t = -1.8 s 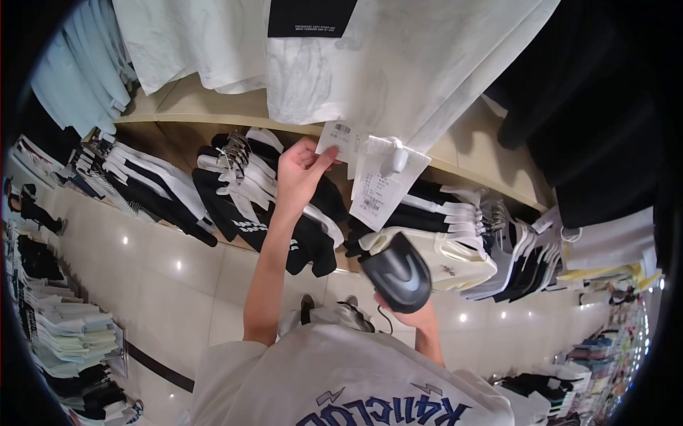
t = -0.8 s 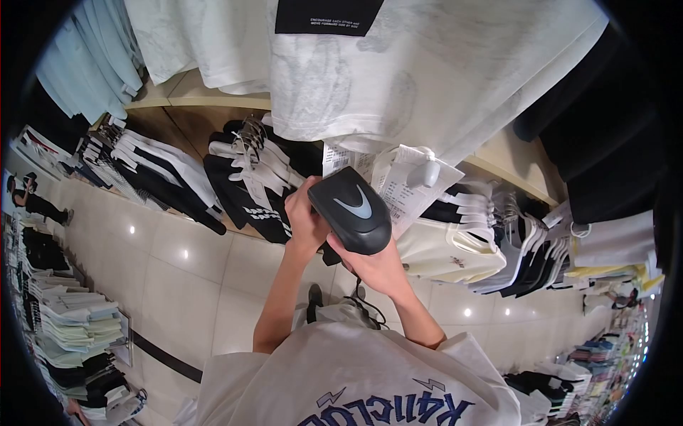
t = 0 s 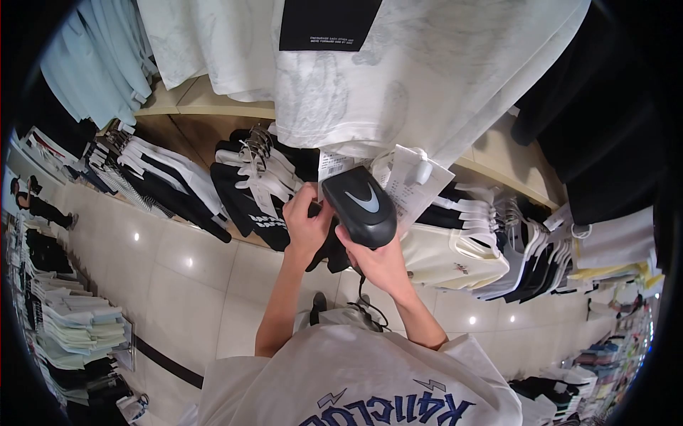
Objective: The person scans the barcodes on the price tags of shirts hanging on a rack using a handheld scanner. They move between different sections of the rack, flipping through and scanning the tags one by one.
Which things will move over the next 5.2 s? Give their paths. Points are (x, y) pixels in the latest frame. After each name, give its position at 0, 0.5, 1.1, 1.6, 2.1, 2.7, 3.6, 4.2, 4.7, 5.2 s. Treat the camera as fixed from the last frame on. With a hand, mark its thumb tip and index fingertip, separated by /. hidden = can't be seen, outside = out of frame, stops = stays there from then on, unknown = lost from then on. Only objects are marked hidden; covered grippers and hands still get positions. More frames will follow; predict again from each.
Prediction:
black handheld barcode scanner: (361, 207) (359, 215) (435, 302) (524, 307) (533, 294) (544, 275) (552, 272) (562, 272) stops
black T-shirt: (598, 128) (598, 128) (598, 128) (598, 128) (598, 128) (593, 193) (570, 187) (563, 151) (567, 149) (569, 163)
white price tag with cord loop: hidden hidden hidden (561, 226) (559, 226) (553, 236) (551, 238) (545, 223) (547, 218) (545, 231)
left hand: (329, 196)/(322, 198) (328, 187)/(319, 189) (371, 244)/(368, 250) (527, 264)/(526, 253) (550, 242)/(548, 236) (540, 249)/(538, 245) (546, 258)/(542, 257) (540, 249)/(535, 245) (550, 239)/(538, 216) (551, 239)/(545, 232)
right hand: (337, 231)/(344, 225) (337, 243)/(347, 220) (434, 327)/(436, 308) (512, 321)/(513, 315) (519, 308)/(521, 301) (529, 285)/(531, 285) (546, 290)/(546, 287) (555, 284)/(553, 283) stops

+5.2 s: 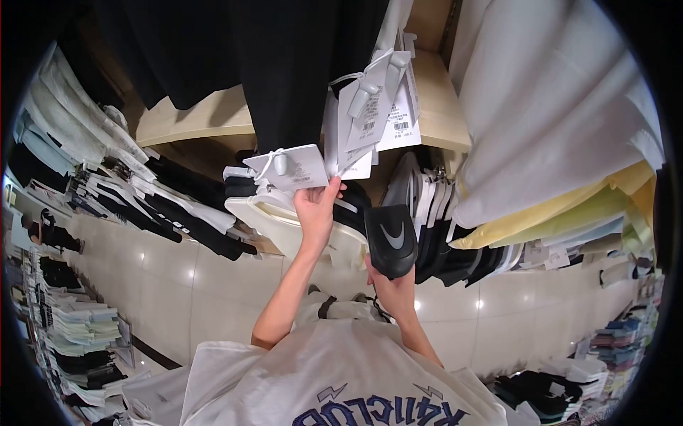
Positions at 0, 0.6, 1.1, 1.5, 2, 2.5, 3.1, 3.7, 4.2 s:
black handheld barcode scanner: (391, 240) (401, 244) (411, 231) (429, 236) (424, 234) (415, 230) (397, 228) (385, 221) (371, 206)
black T-shirt: (256, 62) (255, 66) (260, 66) (257, 63) (256, 54) (263, 65) (265, 69) (263, 67) (271, 65)
white price tag with cord loop: (290, 168) (291, 172) (307, 175) (332, 151) (260, 160) (293, 173) (283, 181) (295, 194) (303, 185)
white price tag with security clip: (334, 133) (337, 113) (347, 116) (343, 115) (338, 114) (338, 114) (336, 119) (338, 126) (346, 112)
white price tag with security clip: (370, 101) (370, 101) (370, 101) (370, 101) (370, 101) (370, 101) (370, 101) (370, 101) (390, 101)
left hand: (334, 179)/(328, 171) (344, 154)/(350, 157) (356, 172)/(375, 186) (372, 178)/(389, 160) (341, 158)/(304, 129) (323, 153)/(322, 154) (318, 150)/(313, 147) (314, 159)/(334, 144) (329, 166)/(355, 141)
right hand: (366, 262)/(367, 258) (374, 267)/(377, 261) (385, 252)/(388, 248) (401, 254)/(405, 247) (397, 251)/(400, 252) (388, 250)/(394, 244) (372, 251)/(374, 244) (359, 244)/(364, 238) (349, 228)/(355, 224)

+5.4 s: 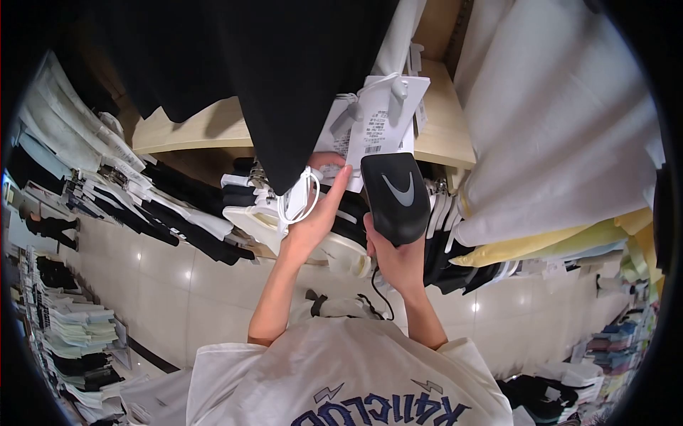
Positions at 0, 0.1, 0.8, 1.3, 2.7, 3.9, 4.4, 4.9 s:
black handheld barcode scanner: (396, 197) (395, 196) (385, 213) (380, 202) (365, 232) (378, 231) (369, 230) (396, 244)
black T-shirt: (267, 75) (267, 75) (266, 77) (265, 79) (261, 79) (255, 81) (258, 77) (260, 58)
white price tag with cord loop: (298, 199) (298, 200) (292, 210) (283, 211) (280, 190) (296, 203) (291, 206) (293, 201)
white price tag with security clip: (338, 130) (339, 129) (344, 140) (332, 152) (323, 130) (327, 138) (319, 142) (328, 135)
white price tag with security clip: (384, 120) (384, 120) (377, 121) (377, 121) (377, 121) (371, 124) (364, 123) (371, 117)
left hand: (348, 172)/(338, 166) (349, 171)/(338, 166) (331, 185)/(333, 171) (316, 196)/(312, 169) (305, 179)/(303, 160) (334, 180)/(333, 181) (323, 182)/(318, 188) (340, 207)/(318, 184)
right hand: (365, 223)/(366, 222) (364, 221)/(366, 219) (355, 232)/(348, 216) (341, 228)/(343, 217) (338, 257)/(340, 255) (349, 255)/(354, 248) (344, 253)/(347, 247) (372, 263)/(375, 263)

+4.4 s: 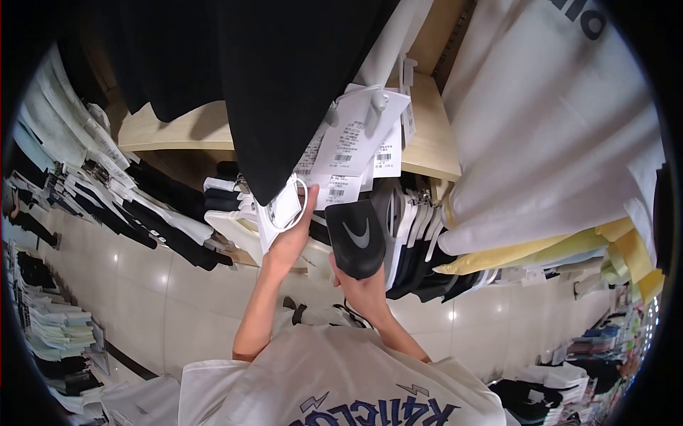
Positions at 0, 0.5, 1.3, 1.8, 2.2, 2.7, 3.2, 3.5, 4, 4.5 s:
black handheld barcode scanner: (356, 239) (382, 252) (401, 272) (394, 260) (407, 248) (415, 213) (399, 192) (397, 189) (440, 226) (440, 234)
black T-shirt: (256, 80) (259, 61) (245, 21) (252, 32) (259, 33) (270, 36) (266, 38) (263, 37) (277, 33) (277, 33)
white price tag with cord loop: (281, 213) (283, 208) (299, 188) (291, 191) (297, 191) (305, 187) (294, 185) (300, 188) (340, 184) (340, 184)
white price tag with security clip: (356, 133) (363, 127) (358, 127) (357, 135) (364, 132) (373, 130) (364, 126) (366, 123) (403, 116) (403, 116)
left hand: (313, 190)/(307, 196) (329, 215)/(308, 191) (369, 168)/(381, 178) (354, 172)/(347, 171) (346, 169)/(350, 166) (365, 168)/(364, 168) (343, 165)/(344, 167) (339, 169)/(343, 170) (406, 206)/(410, 199) (420, 159)/(416, 134)
right hand: (332, 260)/(334, 255) (359, 270)/(361, 271) (378, 296)/(382, 281) (374, 280)/(376, 281) (382, 269)/(385, 265) (392, 227)/(395, 231) (376, 213)/(378, 217) (374, 210)/(375, 213) (411, 246)/(412, 238) (410, 255)/(413, 250)

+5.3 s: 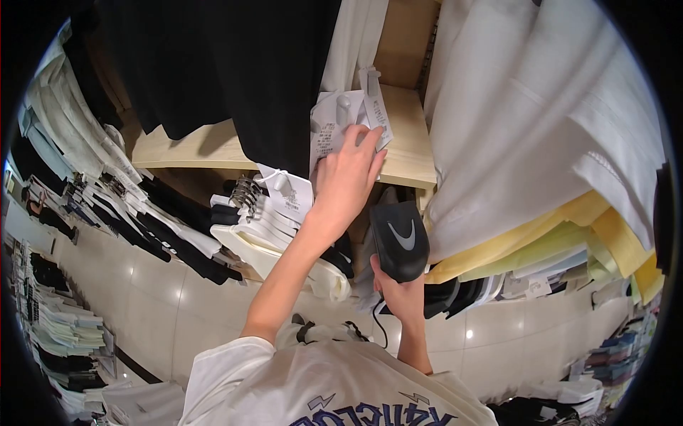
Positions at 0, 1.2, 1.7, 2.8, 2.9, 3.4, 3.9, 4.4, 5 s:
black handheld barcode scanner: (400, 241) (404, 210) (384, 194) (386, 251) (380, 271) (310, 309) (201, 312) (168, 256) (145, 255)
white price tag with security clip: (376, 110) (363, 121) (354, 123) (366, 126) (366, 126) hidden hidden hidden hidden
left hand: (383, 154)/(377, 134) (352, 153)/(353, 138) (335, 157)/(337, 141) (343, 231)/(346, 221) (342, 272)/(348, 266) (292, 357)/(293, 338) (212, 352)/(207, 332) (142, 276)/(143, 268) (124, 214)/(128, 204)
right hand: (371, 260)/(375, 261) (376, 227)/(378, 227) (360, 208)/(360, 221) (363, 265)/(360, 261) (358, 282)/(358, 281) (292, 320)/(298, 317) (187, 330)/(195, 324) (159, 272)/(162, 271) (136, 262)/(139, 261)

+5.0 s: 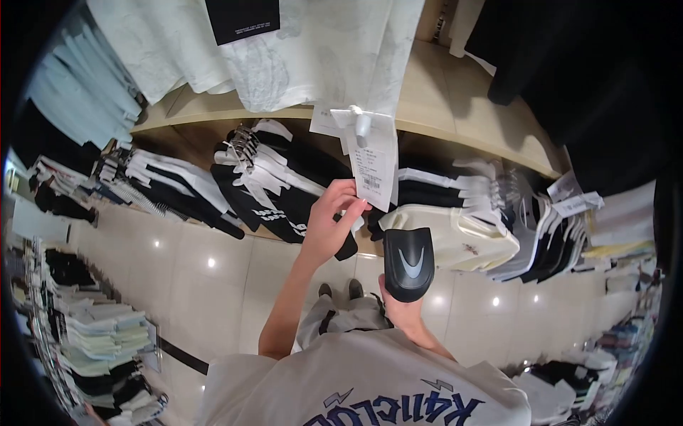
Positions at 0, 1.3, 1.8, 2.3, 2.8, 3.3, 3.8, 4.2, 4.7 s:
black handheld barcode scanner: (409, 263) (362, 246) (373, 246) (421, 240) (430, 246) (432, 233) (422, 220) (415, 215) (423, 213)
white price tag with security clip: (369, 158) (347, 169) (334, 163) (354, 150) (341, 151) (359, 159) stops
white barcode price tag: (375, 151) (375, 151) (375, 151) (375, 151) (382, 150) (402, 164) (392, 163) (392, 161) hidden
left hand: (361, 202)/(360, 185) (329, 214)/(320, 207) (316, 207)/(309, 198) (335, 201)/(331, 187) (374, 181)/(378, 180) (398, 209)/(394, 205) (382, 209)/(379, 192) (378, 205)/(377, 195) (324, 180)/(328, 172)
right hand: (381, 276)/(384, 273) (331, 267)/(334, 265) (343, 269)/(346, 263) (390, 260)/(392, 253) (411, 270)/(412, 265) (412, 257)/(415, 253) (403, 244)/(407, 240) (396, 239)/(401, 235) (401, 233)/(404, 232)

